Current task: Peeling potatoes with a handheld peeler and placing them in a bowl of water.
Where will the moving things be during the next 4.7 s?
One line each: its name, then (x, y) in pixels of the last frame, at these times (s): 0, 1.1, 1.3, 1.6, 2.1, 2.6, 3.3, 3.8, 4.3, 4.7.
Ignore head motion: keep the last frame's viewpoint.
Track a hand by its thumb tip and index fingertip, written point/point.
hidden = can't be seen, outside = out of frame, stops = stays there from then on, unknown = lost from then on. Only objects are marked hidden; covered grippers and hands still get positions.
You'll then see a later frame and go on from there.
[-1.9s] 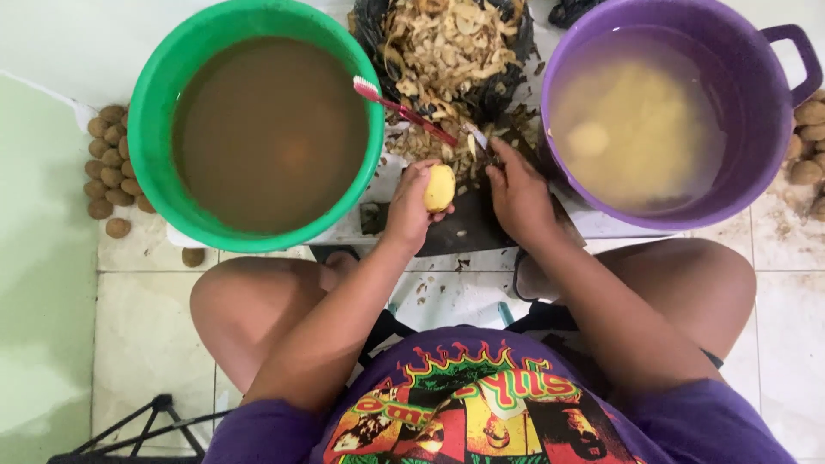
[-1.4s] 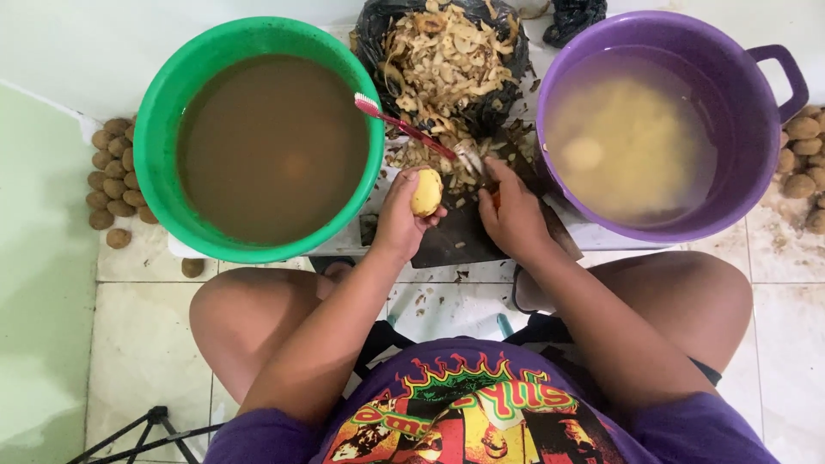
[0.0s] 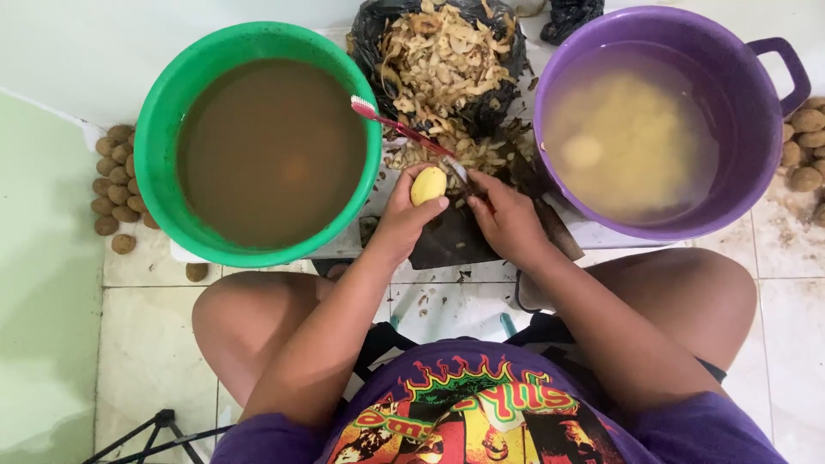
partly peeled potato: (429, 187) (433, 192) (425, 187) (444, 196) (427, 189) (427, 195) stops
metal peeler with orange handle: (465, 179) (476, 172) (454, 197) (478, 175) (462, 186) (447, 199) (451, 195) (450, 197) (467, 189) (481, 161)
left hand: (447, 200)/(432, 169) (445, 206)/(435, 164) (440, 203)/(425, 162) (455, 211)/(445, 170) (435, 199)/(420, 166) (436, 201)/(423, 176) stops
right hand: (472, 198)/(472, 171) (485, 192)/(476, 161) (462, 210)/(457, 186) (480, 186)/(481, 161) (469, 204)/(466, 171) (456, 218)/(454, 189) (458, 214)/(459, 183) (455, 216)/(461, 191) (465, 206)/(473, 180) (482, 188)/(476, 161)

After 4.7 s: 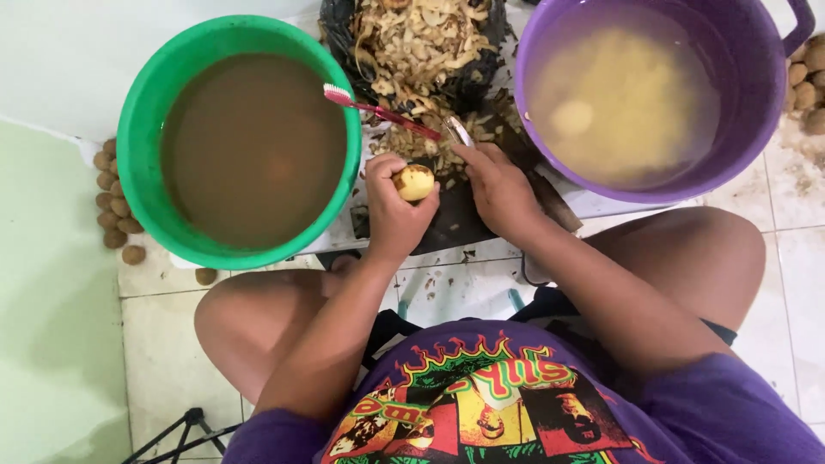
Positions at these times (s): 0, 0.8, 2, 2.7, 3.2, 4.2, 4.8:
partly peeled potato: (414, 183) (412, 173) (416, 177) (415, 180) (303, 164) (314, 145) (303, 141)
metal peeler with orange handle: (465, 140) (461, 164) (460, 159) (458, 171) stops
left hand: (435, 183)/(404, 168) (409, 181)/(409, 147) (408, 177)/(414, 150) (409, 178)/(421, 154) (310, 181)/(297, 147) (321, 158)/(304, 121) (307, 151)/(287, 123)
right hand: (469, 169)/(461, 141) (468, 181)/(466, 145) (471, 180)/(470, 144) (462, 189)/(465, 153) stops

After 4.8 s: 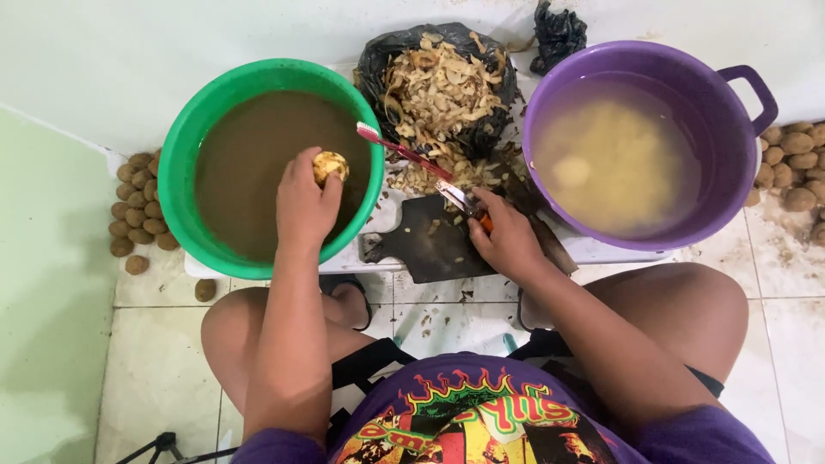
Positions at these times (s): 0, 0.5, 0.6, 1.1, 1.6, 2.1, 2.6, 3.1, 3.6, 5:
partly peeled potato: (330, 168) (331, 172) (327, 168) (345, 181) (343, 189) (316, 162) (413, 190) (421, 196) (427, 201) (424, 211)
metal peeler with orange handle: (464, 202) (463, 205) (463, 206) (463, 206) (463, 207) (464, 203) (472, 195) (451, 220) (448, 220) (461, 202)
left hand: (333, 177)/(318, 151) (336, 173)/(319, 153) (332, 171)/(314, 148) (344, 197)/(343, 168) (347, 212)/(336, 168) (321, 192)/(306, 132) (420, 225)/(402, 159) (433, 228)/(411, 167) (446, 231)/(426, 180) (455, 215)/(422, 186)
right hand: (473, 222)/(478, 190) (471, 226)/(473, 193) (470, 226)/(474, 194) (474, 227)/(475, 195) (471, 227)/(474, 194) (474, 223)/(478, 191) (480, 212)/(479, 193) (460, 227)/(459, 211) (457, 232)/(458, 215) (468, 220)/(472, 213)

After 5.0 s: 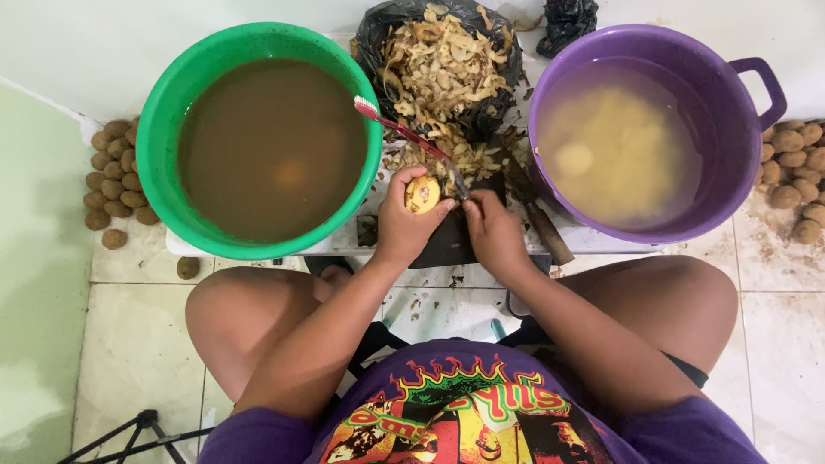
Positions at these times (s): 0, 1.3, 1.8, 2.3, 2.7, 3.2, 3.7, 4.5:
partly peeled potato: (423, 195) (418, 178) (419, 183) (423, 194) (421, 182) (416, 189) stops
metal peeler with orange handle: (460, 187) (444, 206) (449, 204) (460, 195) (446, 204) (452, 197) (464, 190) (459, 193)
left hand: (455, 200)/(421, 168) (409, 178)/(410, 153) (443, 208)/(416, 161) (454, 209)/(421, 172) (440, 208)/(413, 157) (446, 206)/(415, 169) (438, 190)/(418, 167) (413, 186)/(411, 162)
right hand: (467, 205)/(471, 199) (452, 217)/(457, 202) (455, 219)/(463, 205) (465, 207)/(468, 200) (454, 218)/(461, 204) (461, 214)/(466, 203) (470, 204)/(477, 196) (464, 208)/(473, 198)

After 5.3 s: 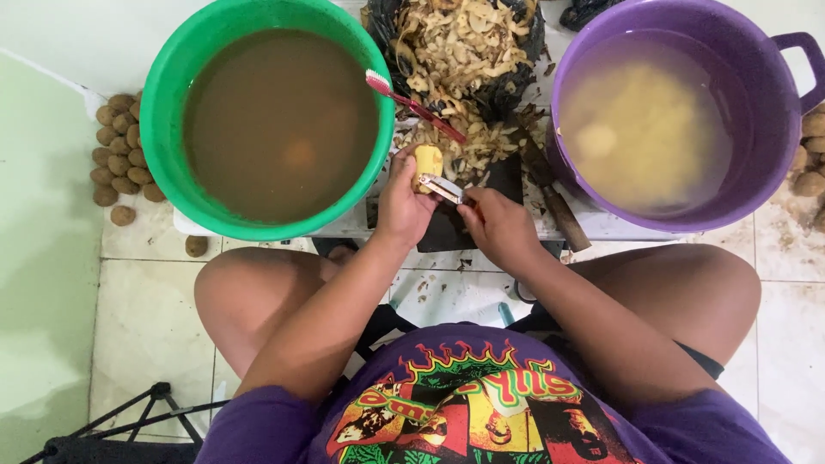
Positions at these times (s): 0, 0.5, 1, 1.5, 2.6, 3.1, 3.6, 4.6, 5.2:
partly peeled potato: (427, 168) (461, 194) (421, 173) (448, 195) (429, 189) (441, 191) (428, 180) (433, 187) (434, 187)
metal peeler with orange handle: (452, 193) (479, 159) (465, 181) (465, 173) (450, 189) (476, 161) (448, 202) (467, 178) (474, 168)
left hand: (411, 155)/(420, 143) (448, 185)/(454, 166) (409, 158)/(419, 154) (438, 174)/(449, 170) (416, 171)/(433, 161) (429, 173)/(436, 162) (408, 165)/(423, 165) (416, 169)/(428, 166) (419, 170)/(430, 166)
right hand: (461, 208)/(469, 194) (488, 177)/(489, 167) (474, 201)/(478, 173) (474, 191)/(473, 171) (459, 209)/(460, 183) (486, 184)/(474, 170) (457, 216)/(459, 195) (478, 196)/(477, 183) (489, 197)/(467, 174)

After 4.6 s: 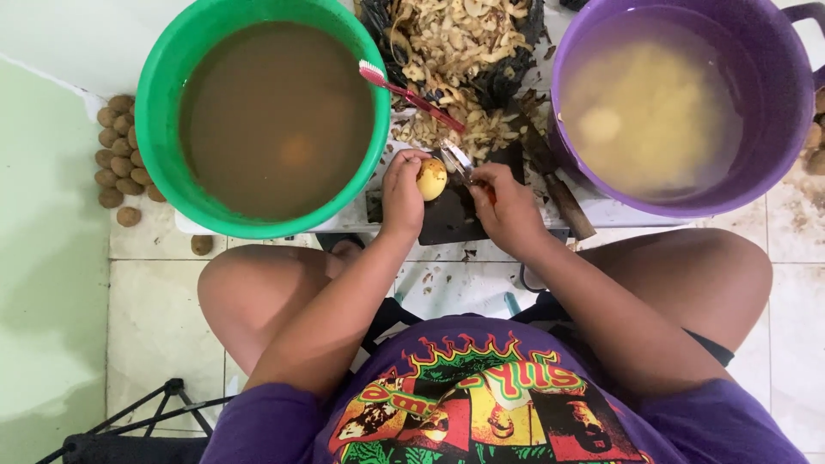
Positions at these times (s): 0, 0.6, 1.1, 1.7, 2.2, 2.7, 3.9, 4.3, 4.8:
partly peeled potato: (432, 179) (433, 179) (428, 178) (439, 187) (432, 179) (441, 165) (427, 159) (452, 172) (438, 167)
metal peeler with orange handle: (465, 169) (473, 159) (463, 169) (458, 172) (482, 153) (483, 161) (464, 175) (485, 147) (493, 142)
left hand: (413, 161)/(426, 158) (416, 162)/(428, 157) (409, 156)/(423, 160) (423, 161)/(435, 167) (410, 155)/(425, 161) (464, 186)/(439, 145) (446, 176)/(430, 134) (462, 193)/(453, 147) (453, 190)/(440, 143)
right hand: (478, 187)/(476, 173) (488, 187)/(466, 164) (478, 189)/(477, 166) (464, 193)/(466, 178) (493, 175)/(491, 141) (485, 181)/(495, 156) (473, 189)/(477, 173) (493, 165)/(492, 141) (500, 180)/(482, 159)

